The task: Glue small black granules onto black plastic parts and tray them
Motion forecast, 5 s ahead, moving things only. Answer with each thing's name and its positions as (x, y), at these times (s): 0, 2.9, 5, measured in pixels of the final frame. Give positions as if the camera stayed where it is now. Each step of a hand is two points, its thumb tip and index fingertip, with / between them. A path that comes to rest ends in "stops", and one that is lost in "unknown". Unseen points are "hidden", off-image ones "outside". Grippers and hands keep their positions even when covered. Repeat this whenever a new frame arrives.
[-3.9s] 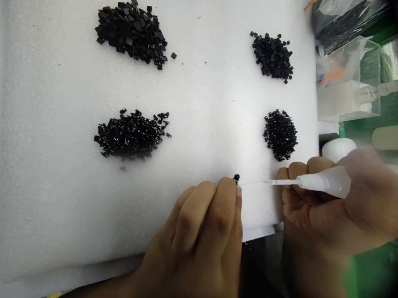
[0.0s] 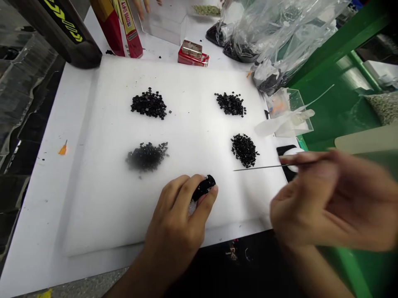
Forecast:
black plastic chassis part: (203, 187) (212, 184) (213, 186)
thin metal needle tool: (277, 166) (229, 168) hidden
left hand: (197, 198)/(217, 186) (207, 202)/(215, 188) (196, 197)/(216, 177)
right hand: (310, 160)/(331, 139) (254, 159)/(262, 145) (308, 161)/(301, 151)

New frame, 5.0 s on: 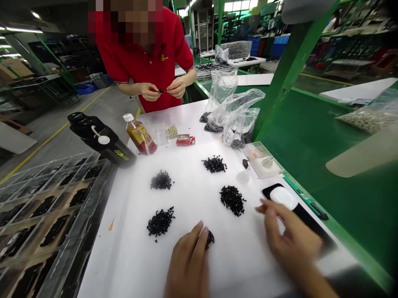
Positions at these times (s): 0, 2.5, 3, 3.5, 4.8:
white glue bottle with long nozzle: (244, 177) (244, 177) (244, 177) hidden (254, 233)
black plastic chassis part: hidden outside (192, 230) (197, 236) (201, 233)
left hand: (199, 252)/(207, 230) outside (202, 239)/(203, 243) (200, 251)/(203, 246) (201, 252)/(205, 240)

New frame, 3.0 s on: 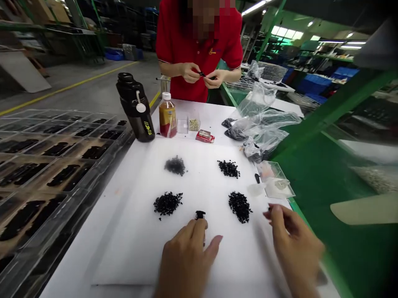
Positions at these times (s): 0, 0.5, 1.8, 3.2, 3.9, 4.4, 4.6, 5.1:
white glue bottle with long nozzle: (256, 190) hidden (272, 246) (263, 244) (273, 197) (269, 199) stops
black plastic chassis part: (200, 219) (204, 226) (208, 224) stops
left hand: (208, 231)/(208, 234) (204, 241)/(207, 238) (203, 243)/(210, 233) (187, 235)/(201, 231) (194, 238)/(210, 222) (195, 236)/(209, 223) (194, 236)/(208, 222) (202, 240)/(213, 234)

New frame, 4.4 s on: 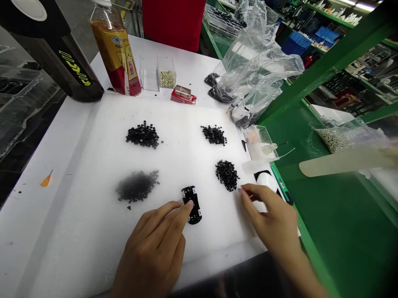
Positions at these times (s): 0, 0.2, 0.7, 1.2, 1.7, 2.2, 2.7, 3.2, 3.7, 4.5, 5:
small black granule: hidden (232, 190) hidden hidden hidden hidden (199, 224) (199, 223) (198, 223) hidden hidden
left hand: (176, 223)/(193, 205) (175, 223)/(192, 205) (185, 233)/(199, 221) (200, 233)/(204, 219) (196, 232)/(201, 218) (201, 236)/(211, 226) (179, 235)/(188, 204) (179, 234)/(187, 203) (181, 232)/(189, 205) (104, 284)/(125, 284) (161, 264)/(173, 249)
right hand: (247, 188)/(247, 184) (238, 195)/(233, 191) (239, 222)/(235, 220) (205, 242)/(200, 238) (211, 242)/(197, 236) (222, 260)/(198, 244) (213, 224)/(201, 223) (217, 235)/(201, 221) (213, 234)/(202, 223) (133, 213)/(128, 220) (173, 248)/(172, 251)

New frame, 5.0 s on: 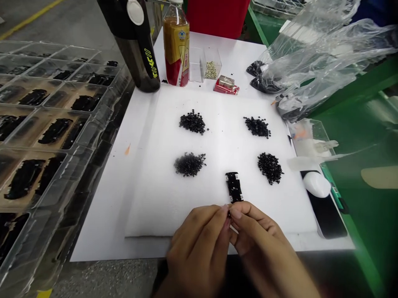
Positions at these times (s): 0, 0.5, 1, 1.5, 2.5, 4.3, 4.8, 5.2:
thin metal needle tool: (348, 141) (348, 141) (348, 141) (348, 141) (348, 141) (348, 141) (322, 167) (292, 196)
small black granule: (229, 214) (242, 216) (241, 218) (241, 219) (234, 204) hidden hidden hidden
left hand: (220, 222)/(233, 213) (233, 227)/(248, 220) (239, 218)/(253, 221) (240, 218)/(253, 229) (222, 203)/(236, 184) (223, 213)/(241, 204) stops
right hand: (235, 210)/(229, 215) (246, 223)/(245, 221) (251, 223)/(245, 218) (253, 227)/(245, 221) (245, 221)/(240, 203) (381, 140)/(391, 130) unknown

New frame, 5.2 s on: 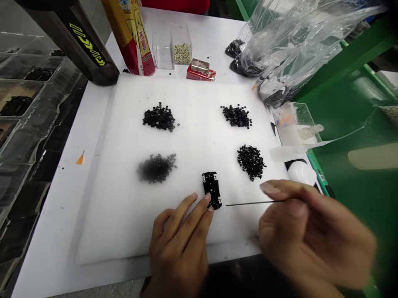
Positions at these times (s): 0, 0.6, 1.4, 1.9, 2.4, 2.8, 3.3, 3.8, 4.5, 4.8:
thin metal needle tool: (264, 202) (240, 196) (310, 144) (342, 119) (335, 123) (335, 123) (335, 123) (335, 123) hidden hidden
small black granule: hidden hidden hidden hidden hidden hidden (226, 191) (226, 194) (221, 204) (219, 202)
right hand: (268, 204)/(283, 185) (251, 195)/(255, 177) unknown

